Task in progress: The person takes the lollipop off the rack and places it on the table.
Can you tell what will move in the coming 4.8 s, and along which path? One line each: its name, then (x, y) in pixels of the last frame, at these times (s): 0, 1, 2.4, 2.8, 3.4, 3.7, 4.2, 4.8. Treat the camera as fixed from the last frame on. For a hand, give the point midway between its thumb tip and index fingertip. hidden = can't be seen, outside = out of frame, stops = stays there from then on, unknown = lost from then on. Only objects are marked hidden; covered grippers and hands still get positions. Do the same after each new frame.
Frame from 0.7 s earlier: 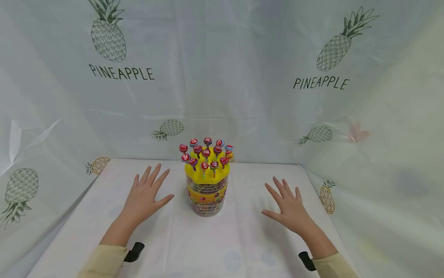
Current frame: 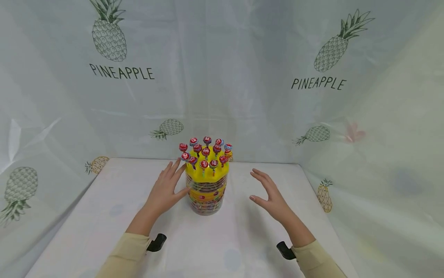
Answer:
blue lollipop: (228, 148) (228, 148) (228, 148) (237, 144) (240, 175) (238, 184) (238, 193) (235, 195)
left hand: (188, 179) (199, 165) stops
right hand: (252, 186) (237, 161) (229, 152) (239, 147) (241, 174) (239, 183) (239, 193) (237, 197)

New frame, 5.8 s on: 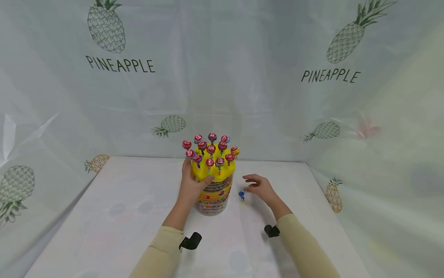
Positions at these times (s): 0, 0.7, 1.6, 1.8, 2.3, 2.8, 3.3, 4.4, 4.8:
orange lollipop: (234, 151) (234, 151) (234, 152) (234, 152) (241, 147) (248, 162) (252, 180) (250, 194) (250, 194)
right hand: (245, 185) (243, 165) (236, 161) (236, 160) (242, 153) (249, 166) (253, 182) (250, 197) (249, 197)

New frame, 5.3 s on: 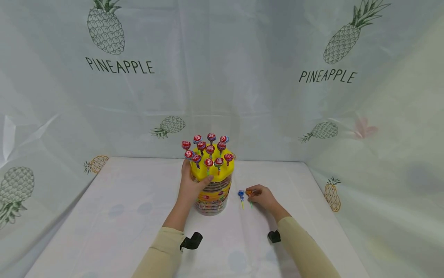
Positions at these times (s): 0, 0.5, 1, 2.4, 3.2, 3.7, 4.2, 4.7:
red lollipop: (228, 158) (228, 158) (228, 158) (229, 157) (241, 161) (250, 173) (256, 187) (257, 192)
right hand: (249, 197) (252, 184) (245, 170) (228, 166) (243, 167) (252, 178) (257, 190) (258, 196)

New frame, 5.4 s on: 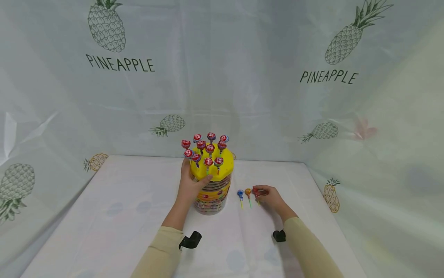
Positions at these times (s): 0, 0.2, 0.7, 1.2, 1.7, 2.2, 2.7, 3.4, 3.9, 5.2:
right hand: (256, 196) (256, 196) (255, 195) (259, 194) (257, 195) (259, 189) (253, 193) (256, 193) (256, 188) (227, 149)

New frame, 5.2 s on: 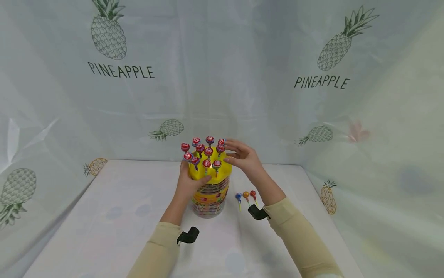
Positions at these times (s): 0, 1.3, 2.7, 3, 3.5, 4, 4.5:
pink and blue lollipop: (222, 142) (239, 148) (260, 195) stops
right hand: (225, 151) (239, 152) (262, 196) (262, 197) (260, 197) (260, 196) (263, 189)

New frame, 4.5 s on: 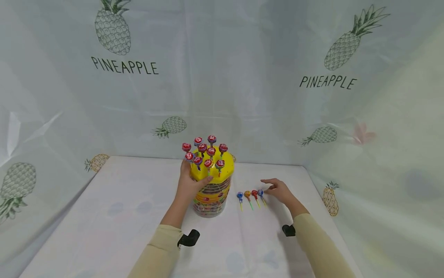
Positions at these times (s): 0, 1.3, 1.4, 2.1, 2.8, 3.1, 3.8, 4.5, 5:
green and red lollipop: (220, 164) (220, 164) (220, 164) (220, 164) (220, 165) (223, 164) (245, 175) (257, 194) (268, 195)
right hand: (265, 189) (263, 193) (264, 189) (244, 164) (220, 167) (220, 165) (244, 175) (257, 195) (268, 193)

